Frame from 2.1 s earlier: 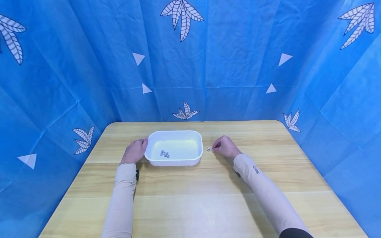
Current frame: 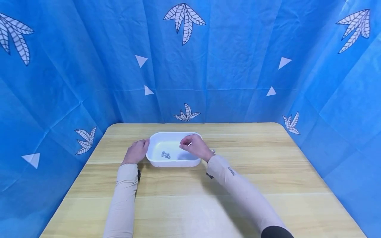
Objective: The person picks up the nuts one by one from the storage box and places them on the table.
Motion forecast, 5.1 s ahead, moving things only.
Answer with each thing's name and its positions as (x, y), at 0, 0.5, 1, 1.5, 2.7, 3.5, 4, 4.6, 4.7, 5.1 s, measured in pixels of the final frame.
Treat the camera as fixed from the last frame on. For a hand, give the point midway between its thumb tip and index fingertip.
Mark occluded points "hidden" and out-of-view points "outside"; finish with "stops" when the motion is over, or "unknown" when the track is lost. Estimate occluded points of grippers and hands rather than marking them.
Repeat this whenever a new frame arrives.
right hand: (177, 146) (171, 152) (171, 155) (166, 154) (165, 158) (169, 158) stops

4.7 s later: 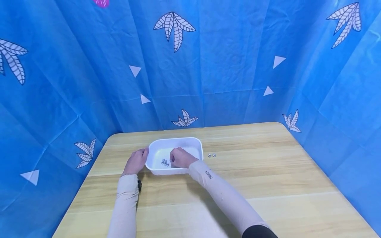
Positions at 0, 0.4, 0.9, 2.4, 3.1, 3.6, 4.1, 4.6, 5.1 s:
small silver hex nut: hidden hidden (172, 163) (168, 159) (168, 156) (170, 155) (176, 152) (184, 151) (193, 150)
right hand: (168, 163) (168, 163) (168, 164) (164, 159) (164, 157) (166, 155) (173, 152) (181, 150) (190, 148)

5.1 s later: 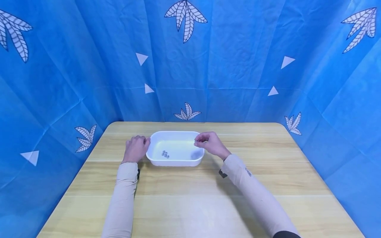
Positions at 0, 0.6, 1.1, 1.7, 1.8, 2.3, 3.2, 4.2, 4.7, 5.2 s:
small silver hex nut: (195, 144) (203, 144) (210, 146) (215, 148) (216, 149) (217, 150) stops
right hand: (192, 143) (200, 142) (208, 144) (213, 148) (213, 148) (215, 150) (216, 151) (214, 151) (215, 137) (195, 131)

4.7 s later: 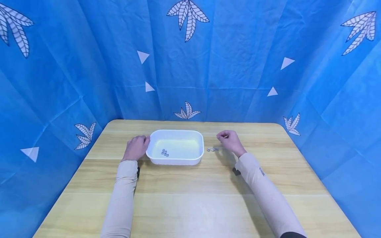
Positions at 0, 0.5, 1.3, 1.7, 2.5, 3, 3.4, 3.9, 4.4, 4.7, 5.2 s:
right hand: (215, 137) (195, 130) (164, 142) (162, 148) (160, 157) (159, 157) (160, 157) (161, 155) stops

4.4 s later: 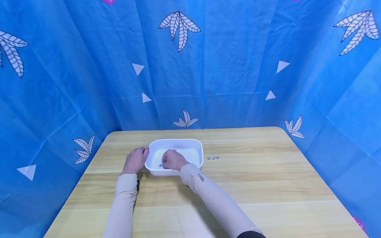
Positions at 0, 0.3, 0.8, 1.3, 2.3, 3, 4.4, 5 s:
right hand: (160, 165) (160, 164) (163, 165) (163, 164) (164, 163) (163, 164) (160, 155) (161, 154)

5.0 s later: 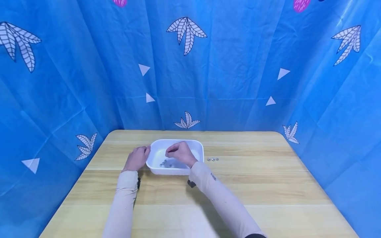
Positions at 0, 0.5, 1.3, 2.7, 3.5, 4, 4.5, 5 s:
small silver hex nut: (166, 155) (173, 152) (197, 147) (219, 156) (221, 159) stops
right hand: (163, 154) (170, 152) (194, 146) (217, 155) (218, 158) (218, 159) (218, 160) (218, 157)

